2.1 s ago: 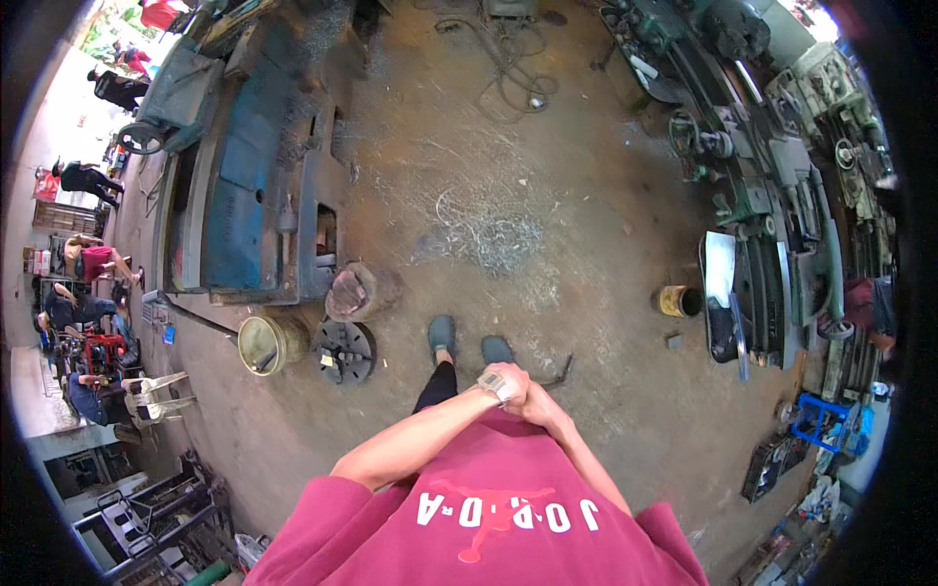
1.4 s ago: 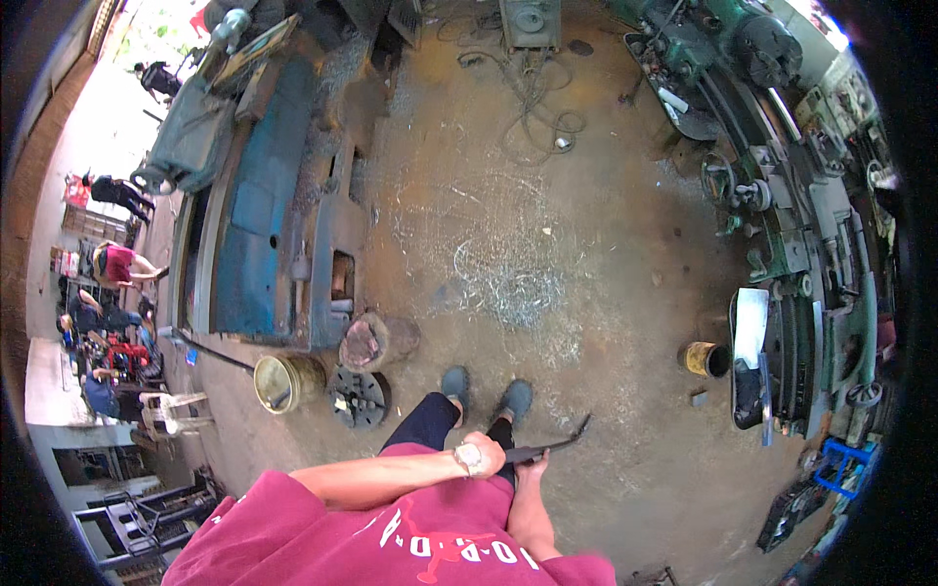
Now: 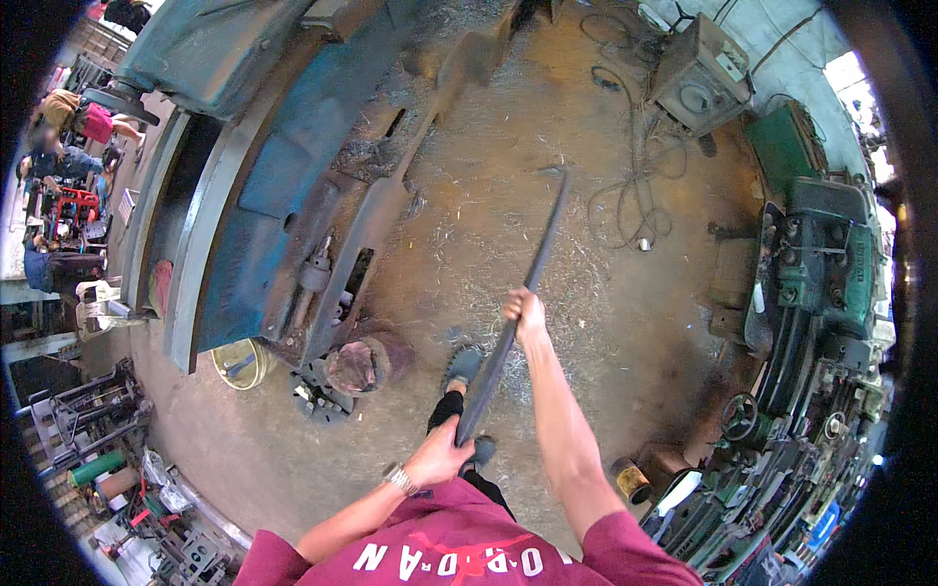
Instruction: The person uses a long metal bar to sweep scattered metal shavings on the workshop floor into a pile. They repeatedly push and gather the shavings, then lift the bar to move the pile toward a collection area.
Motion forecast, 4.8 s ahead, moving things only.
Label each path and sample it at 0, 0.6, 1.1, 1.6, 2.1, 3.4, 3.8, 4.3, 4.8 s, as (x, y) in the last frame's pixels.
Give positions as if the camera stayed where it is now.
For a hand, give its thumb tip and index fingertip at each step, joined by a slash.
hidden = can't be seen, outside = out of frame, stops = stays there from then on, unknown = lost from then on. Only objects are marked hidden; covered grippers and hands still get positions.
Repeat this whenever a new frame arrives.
long metal bar with hooked end: (523, 300) (470, 356) (590, 458) (624, 529) (610, 583) (623, 540) (623, 527) (630, 555) outside
left hand: (473, 443)/(461, 438) (485, 483)/(478, 489) (588, 583)/(596, 559) outside outside (601, 534)/(606, 531) (607, 514)/(605, 513) (621, 529)/(625, 502) outside
right hand: (515, 291)/(517, 295) (461, 347)/(459, 356) (568, 405)/(566, 416) (622, 495)/(621, 502) (609, 542)/(607, 540) (610, 576)/(628, 558) (613, 565)/(633, 552) (618, 552)/(633, 546) outside

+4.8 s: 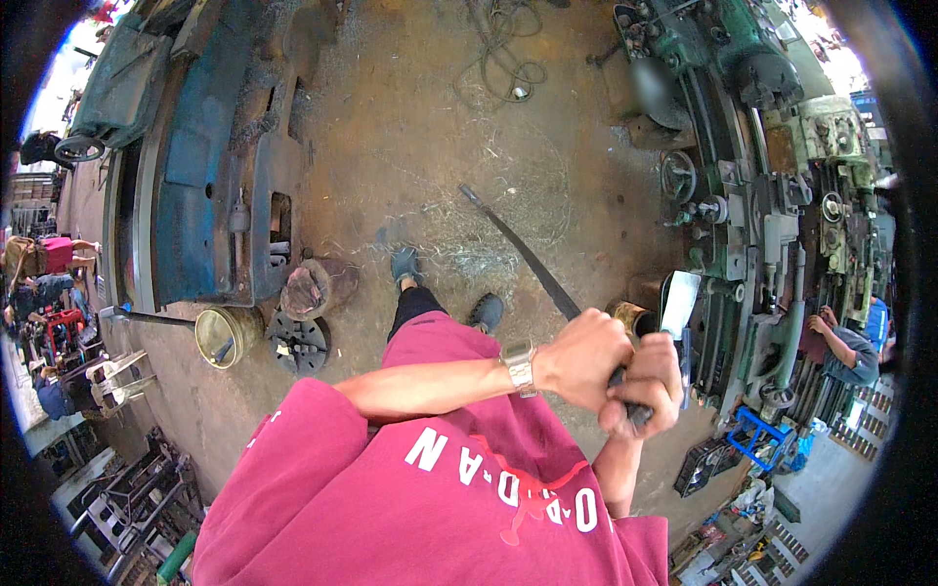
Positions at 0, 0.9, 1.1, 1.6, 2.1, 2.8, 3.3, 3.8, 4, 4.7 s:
long metal bar with hooked end: (550, 286) (613, 418) (595, 409) (560, 327) (615, 326) (617, 331) (568, 288) (527, 270) (582, 264) (526, 261)
pile of metal shavings: (481, 252) (481, 252) (481, 252) (497, 278) (526, 268) (524, 272) (489, 252) (489, 252) (493, 261) (490, 262)
left hand: (606, 396)/(605, 372) (631, 506)/(632, 491) (617, 504)/(617, 488) (590, 379)/(584, 366) (629, 372)/(624, 358) (630, 391)/(627, 373) (633, 357)/(641, 332) (605, 298)/(597, 288) (656, 312)/(652, 303) (571, 303)/(567, 293)
right hand: (582, 433)/(619, 388) (647, 505)/(656, 520) (632, 502)/(642, 520) (589, 377)/(603, 389) (641, 368)/(654, 376) (639, 380)/(652, 389) (617, 346)/(621, 339) (595, 299)/(603, 291) (723, 313)/(720, 316) (570, 280)/(573, 294)

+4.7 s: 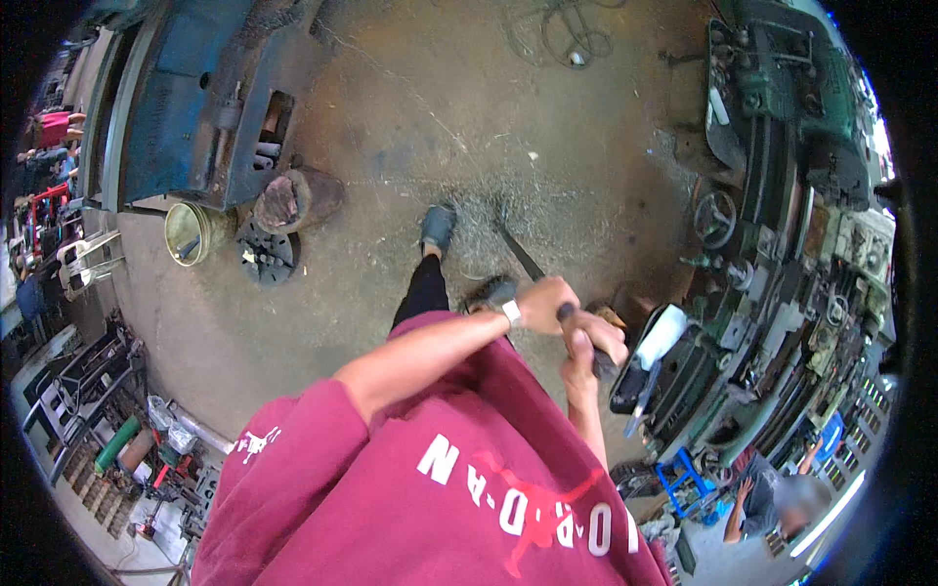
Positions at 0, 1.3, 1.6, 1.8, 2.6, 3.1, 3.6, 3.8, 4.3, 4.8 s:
long metal bar with hooked end: (533, 271) (630, 327) (618, 365) (570, 340) (573, 399) (578, 403) (499, 377) (470, 386) (478, 333) (506, 389)
pile of metal shavings: (491, 231) (475, 235) (482, 248) (486, 245) (504, 266) (499, 266) (497, 235) (498, 231) (497, 215) (497, 215)
left hand: (564, 327)/(564, 314) (772, 534)/(765, 510) (736, 509)/(732, 497) (624, 388)/(627, 375) (583, 401)/(581, 387) (594, 415)/(602, 397) (488, 376)/(496, 376) (462, 391)/(468, 389) (476, 402)/(468, 406) (532, 462)/(517, 443)

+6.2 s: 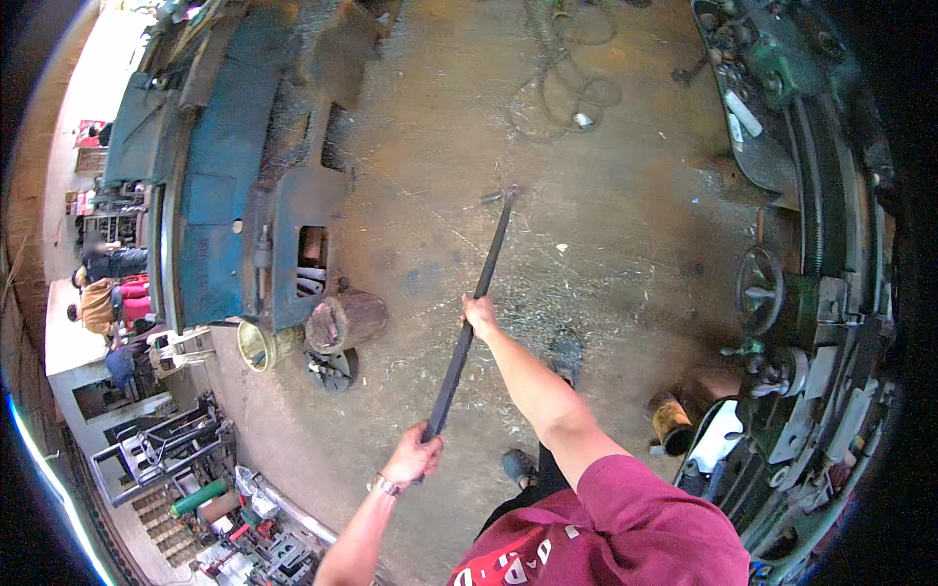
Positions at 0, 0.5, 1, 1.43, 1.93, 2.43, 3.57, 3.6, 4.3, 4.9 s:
long metal bar with hooked end: (475, 308) (435, 418) (435, 536) (427, 563) (495, 526) (508, 542) (544, 449) (542, 443) (529, 433) (360, 416)
pile of metal shavings: (535, 311) (520, 313) (532, 336) (526, 367) (533, 346) (523, 350) (523, 336) (521, 334) (534, 328) (479, 329)
left hand: (443, 441)/(442, 436) (443, 526)/(443, 521) outside outside outside outside (462, 531)/(470, 512) (460, 528)/(467, 511) (449, 514)/(456, 497) (300, 517)/(308, 500)
right hand: (463, 296)/(464, 307) (432, 404)/(437, 412) (446, 524)/(453, 515) (431, 555)/(439, 550) (494, 495)/(493, 499) (494, 519)/(497, 523) (557, 398)/(555, 401) (554, 396)/(552, 397) (542, 397)/(538, 400) (377, 394)/(378, 400)

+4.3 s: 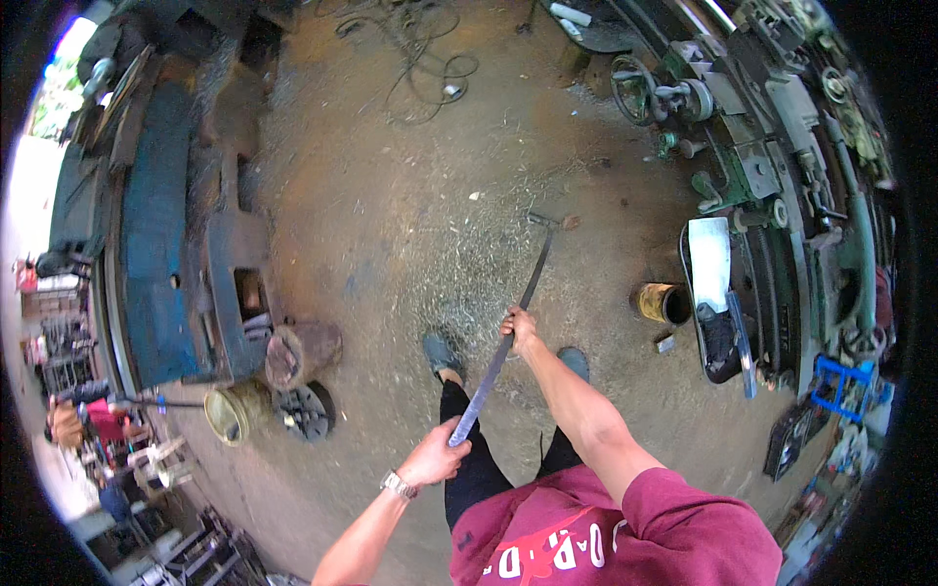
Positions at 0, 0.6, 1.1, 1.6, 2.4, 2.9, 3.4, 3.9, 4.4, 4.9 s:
long metal bar with hooked end: (511, 330) (324, 377) (359, 466) (409, 541) (390, 546) (472, 520) (567, 468) (574, 444) (577, 423) (563, 397)
pile of metal shavings: (481, 286) (431, 296) (435, 309) (459, 333) stops
left hand: (467, 448)/(467, 429) (290, 525)/(297, 504) outside outside outside outside outside outside outside/(497, 576) (463, 582)/(474, 568)
right hand: (510, 308)/(507, 312) (339, 365)/(342, 372) (384, 444)/(380, 456) (421, 493)/(415, 506) (427, 494)/(430, 473) (481, 525)/(490, 526) (592, 466)/(600, 473) (578, 435)/(583, 444) (580, 410)/(582, 424) (571, 376)/(575, 392)

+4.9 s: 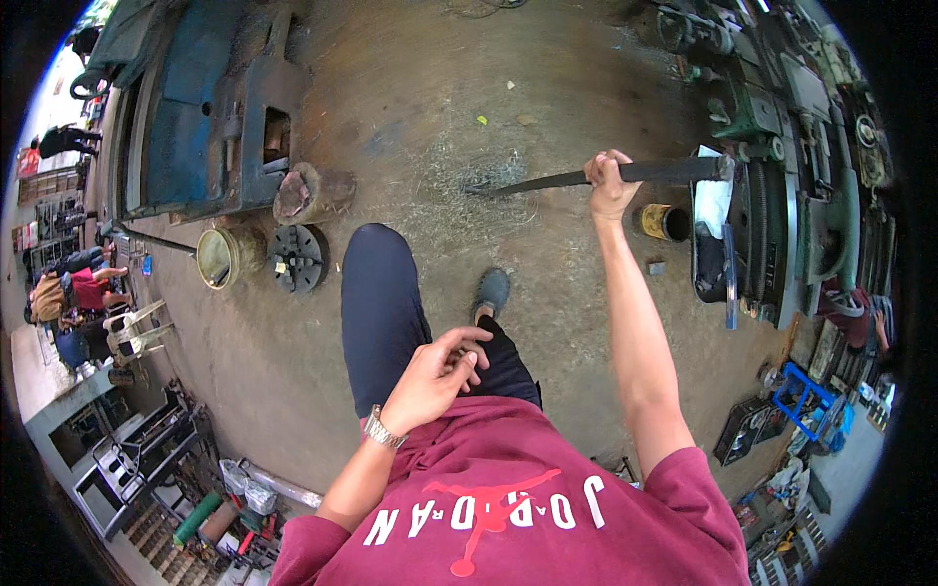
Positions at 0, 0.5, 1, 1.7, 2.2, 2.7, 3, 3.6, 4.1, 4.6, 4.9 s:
long metal bar with hooked end: (594, 176) (595, 194) (571, 196) (449, 166) (412, 161) (448, 189) (491, 231) (517, 254) (504, 281) (459, 331) (409, 436)
pile of metal shavings: (481, 183) (481, 183) (481, 183) (462, 176) (453, 168) (459, 174) (468, 190) (469, 196) (465, 193) (431, 234) (409, 297)
left hand: (475, 356)/(489, 340) (454, 344)/(468, 328) (504, 251)/(517, 203) (661, 378)/(626, 335) (497, 212)/(474, 208) (518, 260)/(500, 261) (559, 287)/(535, 292) (582, 309)/(559, 314) (549, 352)/(525, 358) (479, 451)/(456, 458) (420, 571)/(399, 569)
right hand: (603, 156)/(604, 174) (611, 177)/(611, 199) (584, 196)/(584, 216) (475, 217)/(502, 219) (431, 197)/(434, 185) (456, 211)/(462, 200) (512, 222)/(507, 226) (511, 261)/(520, 253) (531, 288)/(531, 266) (465, 288)/(475, 294) (429, 362)/(439, 372)

